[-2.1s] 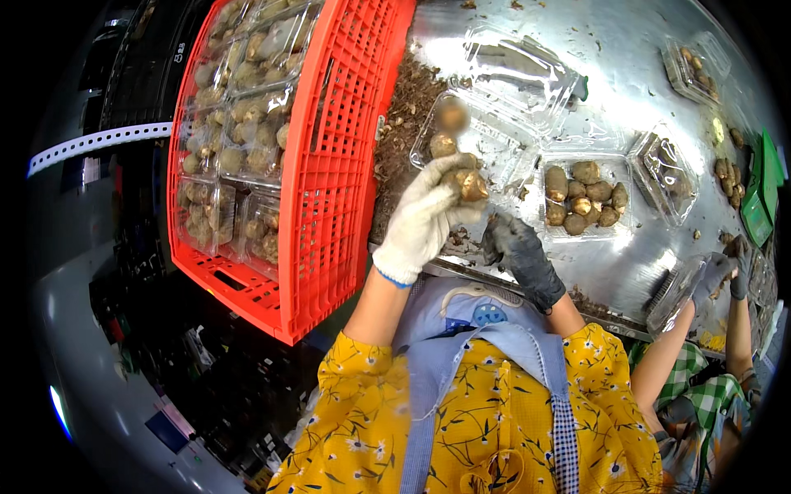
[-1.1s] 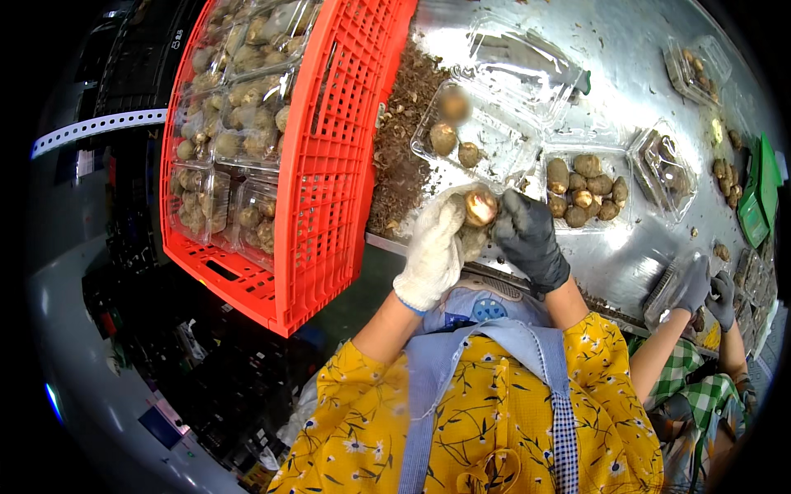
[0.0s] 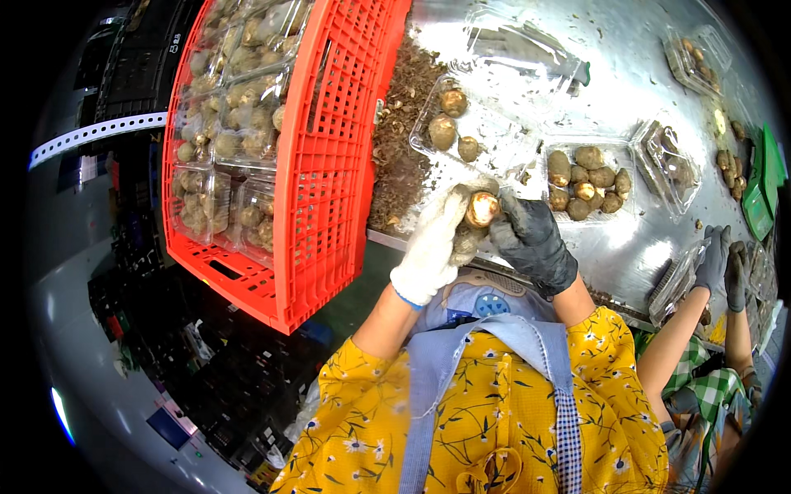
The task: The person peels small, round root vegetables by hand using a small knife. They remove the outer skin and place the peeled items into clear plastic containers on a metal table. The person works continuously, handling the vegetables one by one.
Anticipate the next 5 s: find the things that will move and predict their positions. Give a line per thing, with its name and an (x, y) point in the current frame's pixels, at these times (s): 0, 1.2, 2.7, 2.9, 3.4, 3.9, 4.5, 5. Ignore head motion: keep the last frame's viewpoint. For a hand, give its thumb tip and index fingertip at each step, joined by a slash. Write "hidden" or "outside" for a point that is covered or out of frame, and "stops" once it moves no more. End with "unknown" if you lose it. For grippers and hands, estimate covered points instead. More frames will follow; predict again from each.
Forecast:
brown taro root: (482, 209) (616, 156) stops
plump brown taro root: (442, 132) (442, 132) (476, 227) (477, 233) (475, 233) (478, 207) (466, 207) (461, 216)
small peeling knife: (499, 207) hidden hidden hidden hidden (502, 199) (503, 195) (480, 195)
left hand: (462, 187)/(484, 184) (535, 155)/(521, 126) (465, 241)/(486, 198) (468, 244)/(493, 207) (467, 245)/(488, 204) (463, 226)/(468, 180) (457, 220)/(465, 177) (434, 194)/(465, 185)
right hand: (494, 220)/(495, 186) (481, 241)/(481, 224) (492, 227)/(483, 219) (485, 237)/(496, 227) (487, 225)/(475, 226) (493, 213)/(483, 198) (498, 210)/(494, 208) (476, 230)/(475, 211)

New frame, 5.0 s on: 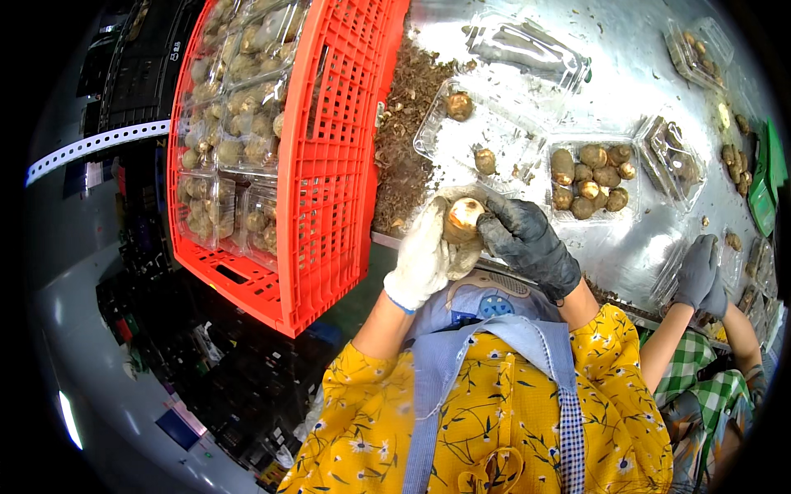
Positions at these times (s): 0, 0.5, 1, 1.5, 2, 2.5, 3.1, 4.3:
plump brown taro root: (463, 219) (560, 206) (617, 197) stops
small brown taro root: (484, 161) (484, 161) (496, 148) (495, 207) (493, 228) (495, 221) (496, 212) hidden
left hand: (436, 197)/(467, 188) (559, 202)/(562, 179) (500, 159)/(492, 137) (480, 227)/(484, 183) (474, 233)/(506, 204) (484, 227)/(504, 196) (496, 234)/(495, 191) (482, 130)/(469, 101)
right hand: (478, 233)/(477, 214) (492, 212)/(490, 202) (485, 234)/(490, 227) (497, 215)/(502, 193) (496, 225)/(497, 223) (511, 203)/(503, 220) (503, 225)/(505, 214) (490, 222)/(486, 221)

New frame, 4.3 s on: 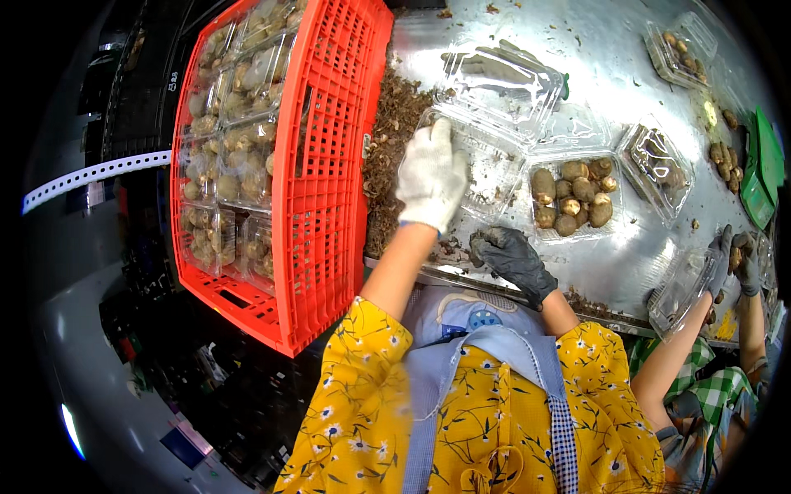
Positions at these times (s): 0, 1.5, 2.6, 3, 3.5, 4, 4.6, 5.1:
round brown taro root: hidden (464, 255) (457, 226) (465, 229) (454, 225) (444, 226) (443, 243) hidden
small peeling knife: hidden hidden (493, 221) (483, 214) (489, 204) (476, 212) (464, 227) hidden
left hand: (461, 156)/(447, 129) (450, 266)/(470, 230) (457, 253)/(446, 204) (459, 251)/(451, 206) (434, 225)/(453, 197) (427, 225)/(440, 199) (418, 239)/(444, 208) (557, 181)/(562, 151)
right hand: (474, 244)/(472, 243) (469, 258)/(466, 234) (486, 238)/(483, 216) (484, 230)/(473, 218) (484, 229)/(485, 203) (477, 234)/(478, 209) (468, 252)/(467, 232) (498, 256)/(502, 248)

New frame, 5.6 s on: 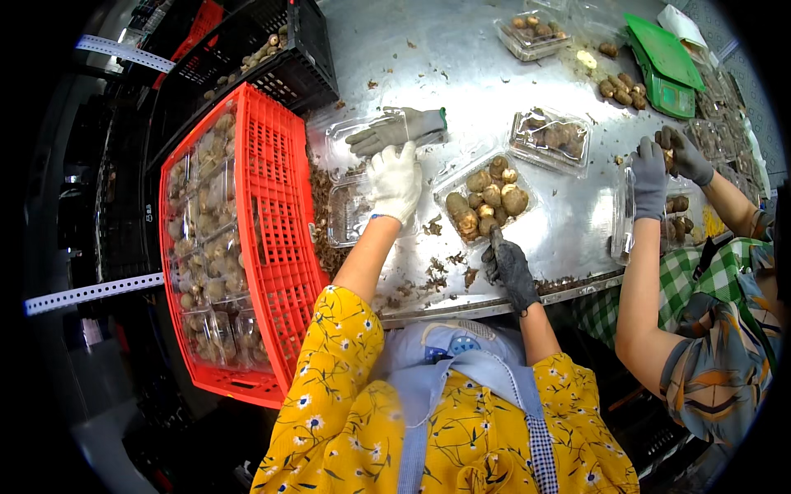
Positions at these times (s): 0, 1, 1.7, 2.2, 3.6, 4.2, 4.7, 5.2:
clear plastic clamshell container: (367, 179) (364, 180) (364, 180) (364, 180) (368, 112) (443, 72) (453, 122) (460, 97)
clear clamshell of trimmed taro: (486, 199) (509, 241) (560, 139) (570, 133) stops
clear clamshell of unpeeled taro: hidden hidden hidden hidden (243, 256) (244, 255) (197, 286) (370, 250)
left hand: (413, 166)/(412, 146) (462, 233)/(462, 219) (531, 163)/(537, 135) (511, 171)/(512, 145) (222, 288)/(227, 276) (212, 275)/(212, 271) (171, 311)/(171, 295) (354, 268)/(337, 235)
right hand: (495, 238)/(486, 260) (518, 277)/(510, 283) (555, 168)/(541, 176) (486, 272)/(497, 263) (450, 127)/(429, 119) (479, 109)/(468, 105) (468, 163)/(466, 133) (403, 293)/(380, 188)

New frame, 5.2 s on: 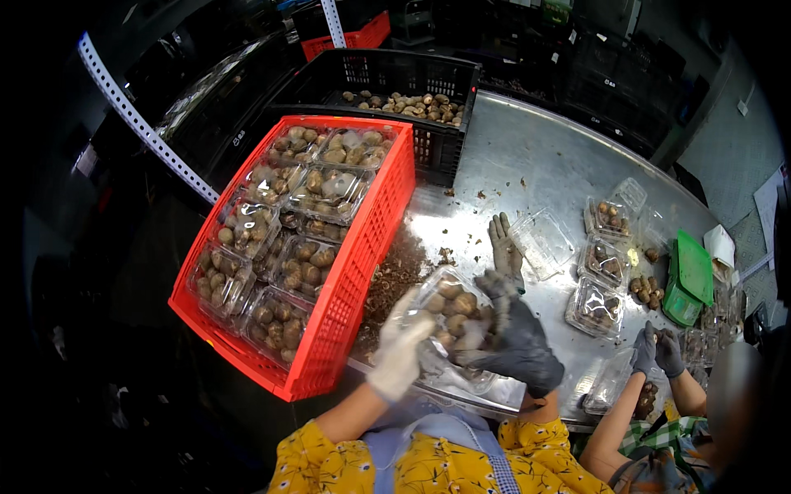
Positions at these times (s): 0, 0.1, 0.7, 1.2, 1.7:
clear clamshell of unpeeled taro: (451, 315) (457, 324) (460, 329) stops
left hand: (430, 320)/(424, 288) (448, 323)/(439, 297) (443, 351)/(437, 310) (450, 360)/(439, 313) (454, 358)/(439, 314)
right hand: (459, 356)/(489, 279) (455, 361)/(481, 298) (459, 358)/(472, 313) (457, 361)/(471, 316) (462, 361)/(478, 313)

